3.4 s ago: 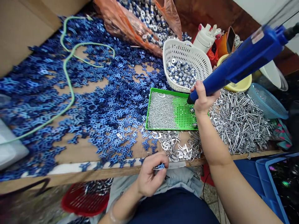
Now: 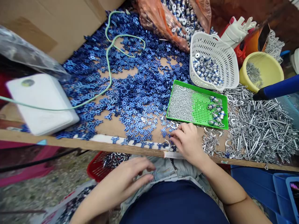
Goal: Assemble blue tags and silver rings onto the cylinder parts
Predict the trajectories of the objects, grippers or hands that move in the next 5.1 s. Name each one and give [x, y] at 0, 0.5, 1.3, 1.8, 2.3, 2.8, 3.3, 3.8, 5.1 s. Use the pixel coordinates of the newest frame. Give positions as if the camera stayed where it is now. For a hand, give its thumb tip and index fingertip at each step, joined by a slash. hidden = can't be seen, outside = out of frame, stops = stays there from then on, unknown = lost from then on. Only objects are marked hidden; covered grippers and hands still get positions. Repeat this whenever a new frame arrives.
blue three-pronged tag: hidden [170, 150] [176, 149] [176, 150] [188, 158] [189, 155] [188, 174] [185, 157] [185, 159]
silver hook-shaped ring: hidden hidden hidden hidden [202, 154] [190, 150] hidden hidden hidden
left hand: [151, 173]/[154, 173] [170, 153]/[173, 142] [170, 153]/[173, 150] [174, 154]/[173, 150] [186, 162]/[186, 156] [190, 160]/[188, 156] [185, 171]/[194, 168] [180, 155]/[186, 154] [182, 158]/[185, 154]
right hand: [172, 137]/[171, 136] [173, 150]/[167, 150] [232, 124]/[230, 125] [232, 125]/[229, 124] [212, 151]/[208, 151] [192, 154]/[189, 152] [188, 171]/[189, 173] [210, 132]/[208, 131] [204, 132]/[203, 131]

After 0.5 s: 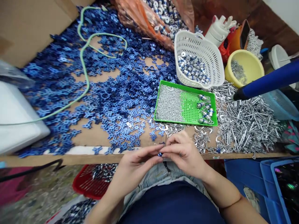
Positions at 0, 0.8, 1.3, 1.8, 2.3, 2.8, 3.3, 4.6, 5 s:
blue three-pronged tag: [160, 154] [167, 152] [167, 153] [179, 160] [179, 158] [179, 176] [176, 159] [174, 162] [176, 165]
silver hook-shaped ring: hidden hidden hidden [192, 154] [180, 151] hidden hidden hidden hidden
left hand: [160, 157]/[163, 145] [161, 157]/[164, 153] [164, 157]/[164, 153] [177, 165]/[176, 158] [180, 162]/[177, 159] [176, 174]/[185, 170] [171, 158]/[176, 157] [172, 161]/[174, 157] [174, 164]/[176, 162]
right hand: [163, 154]/[157, 155] [222, 121]/[220, 122] [222, 121]/[219, 121] [201, 150]/[197, 151] [182, 155]/[179, 154] [179, 174]/[181, 175] [201, 131]/[199, 130] [195, 131]/[194, 130] [198, 130]/[196, 134]

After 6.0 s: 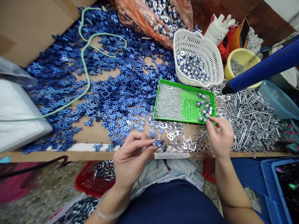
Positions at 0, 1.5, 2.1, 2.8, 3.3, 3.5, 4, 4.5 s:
blue three-pronged tag: [157, 144] [121, 145] [113, 144] [107, 144] [109, 145] [110, 144] [112, 145] [113, 144]
left hand: [156, 145]/[154, 142] [121, 145]/[115, 142] [115, 145]/[104, 143] [110, 146]/[99, 144] [112, 146]/[101, 145] [113, 146]/[101, 144] [115, 146]/[100, 145] [115, 145]/[104, 143]
right hand: [207, 124]/[207, 120] [154, 148]/[153, 147] [142, 149]/[140, 151] [142, 140]/[129, 139] [148, 128]/[137, 123] [143, 133]/[131, 128] [141, 125]/[130, 124] [132, 117]/[135, 114]

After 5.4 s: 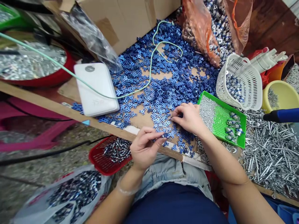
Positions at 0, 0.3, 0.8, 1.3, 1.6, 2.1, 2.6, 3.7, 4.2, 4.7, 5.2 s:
blue three-pronged tag: [166, 135] [176, 142] [187, 148] [196, 161] [196, 156] [192, 146] [199, 144] [204, 149] [200, 157] [198, 157] [202, 152]
silver and blue cylinder part: hidden hidden [232, 138] [232, 138] [232, 138] [232, 138] [202, 153] [197, 152] [194, 158] [192, 159] hidden
silver hook-shaped ring: hidden [186, 123] [188, 145] [194, 156] [193, 154] [188, 144] hidden hidden hidden hidden hidden
left hand: [165, 136]/[164, 134] [172, 142]/[175, 139] [178, 150]/[187, 151] [200, 167]/[201, 162] [195, 158]/[202, 159] [191, 147]/[193, 141] [203, 148]/[203, 142] [204, 147]/[205, 149] [201, 160]/[210, 156] [200, 158]/[205, 154] [206, 157]/[208, 154]
right hand: [174, 118]/[175, 119] [182, 147]/[187, 147] [187, 151]/[189, 148] [197, 165]/[197, 162] [214, 149]/[211, 143] [236, 134]/[234, 134] [214, 170]/[219, 163] [202, 159]/[206, 160] [209, 165]/[206, 153] [209, 168]/[207, 156] outside

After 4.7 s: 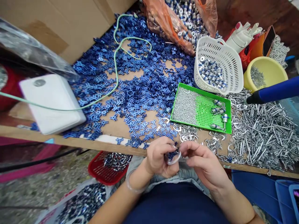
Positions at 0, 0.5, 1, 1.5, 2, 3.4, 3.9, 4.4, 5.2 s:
blue electric screwdriver: [276, 92] [276, 92] outside [289, 75] [283, 80] hidden [285, 110] outside outside
blue three-pronged tag: [172, 156] [178, 149] [182, 152] [183, 151] [184, 150] [185, 151] [131, 175] hidden hidden
silver and blue cylinder part: [171, 157] hidden hidden hidden hidden hidden [136, 176] hidden hidden
left hand: [177, 155]/[177, 151] [182, 153]/[185, 150] [189, 153]/[187, 158] [188, 150]/[187, 155] [189, 149]/[189, 155] [191, 154]/[190, 157] [138, 181]/[148, 175] [129, 166]/[128, 169] [173, 161]/[177, 156]
right hand: [186, 164]/[180, 153] [277, 96]/outside [244, 89]/[242, 92] [231, 88]/[237, 77] [225, 91]/[238, 80] unknown

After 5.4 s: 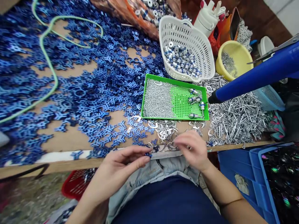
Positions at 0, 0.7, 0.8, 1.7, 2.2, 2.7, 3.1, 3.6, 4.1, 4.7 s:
blue three-pronged tag: [149, 155] [154, 158] [158, 158] [163, 157] [161, 159] [158, 155] [158, 166] [156, 167] [149, 158] [150, 148]
silver hook-shaped ring: hidden hidden [185, 133] [162, 152] hidden hidden hidden hidden hidden hidden
silver hook-shaped ring: hidden hidden hidden hidden hidden [171, 132] [162, 161] [162, 163] hidden hidden
left hand: [149, 159]/[151, 152] [152, 163]/[153, 157] [156, 162]/[156, 157] [162, 165]/[158, 163] [159, 161]/[162, 158] [155, 158]/[158, 153] [158, 167]/[159, 161] [157, 169]/[156, 161] [149, 161]/[146, 155] [151, 151]/[147, 145]
right hand: [178, 144]/[172, 144] [193, 126]/[192, 129] [188, 135]/[185, 134] [163, 157]/[164, 159] [170, 134]/[169, 135] [174, 133]/[172, 131] [164, 162]/[159, 158] [171, 158]/[158, 156] [159, 138]/[163, 138] [163, 154]/[163, 155]

